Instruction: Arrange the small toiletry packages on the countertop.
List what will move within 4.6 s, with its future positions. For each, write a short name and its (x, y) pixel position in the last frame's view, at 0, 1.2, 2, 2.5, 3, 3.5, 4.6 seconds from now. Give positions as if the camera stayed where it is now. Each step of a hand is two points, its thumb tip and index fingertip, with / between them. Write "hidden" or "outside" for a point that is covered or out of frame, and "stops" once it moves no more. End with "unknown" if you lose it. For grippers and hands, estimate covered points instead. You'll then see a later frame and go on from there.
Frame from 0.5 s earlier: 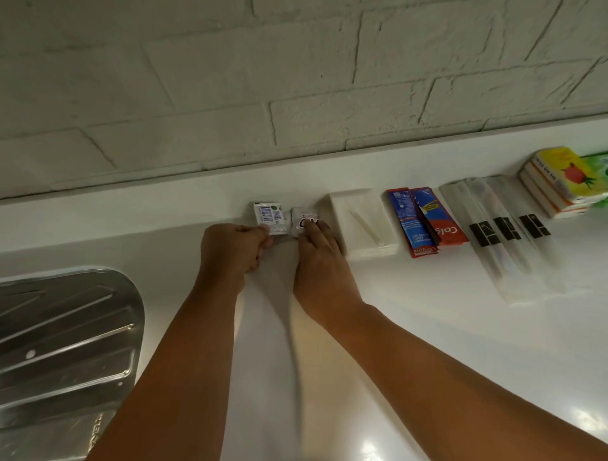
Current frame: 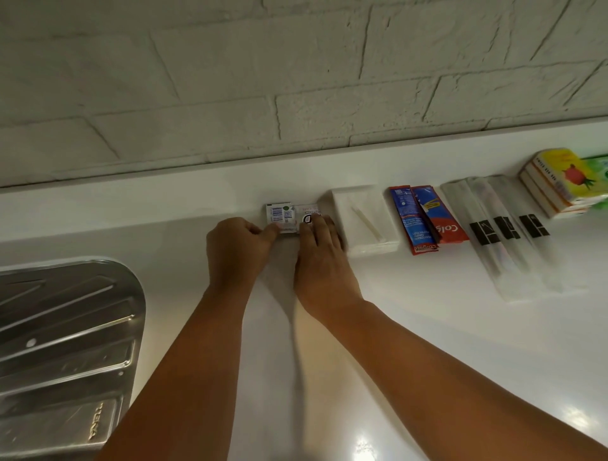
white sachet with blue GA lettering: hidden outside outside outside outside (407, 302) (315, 220)
white sachet with pink pattern: hidden outside outside outside outside (508, 327) (373, 280)
left hand: (279, 221)/(261, 241) (342, 286)/(337, 265) outside outside outside (367, 291)/(365, 291) (300, 216)/(297, 215)
right hand: (310, 253)/(307, 218) (375, 325)/(362, 293) outside outside outside (483, 319)/(468, 325) (379, 289)/(369, 301)

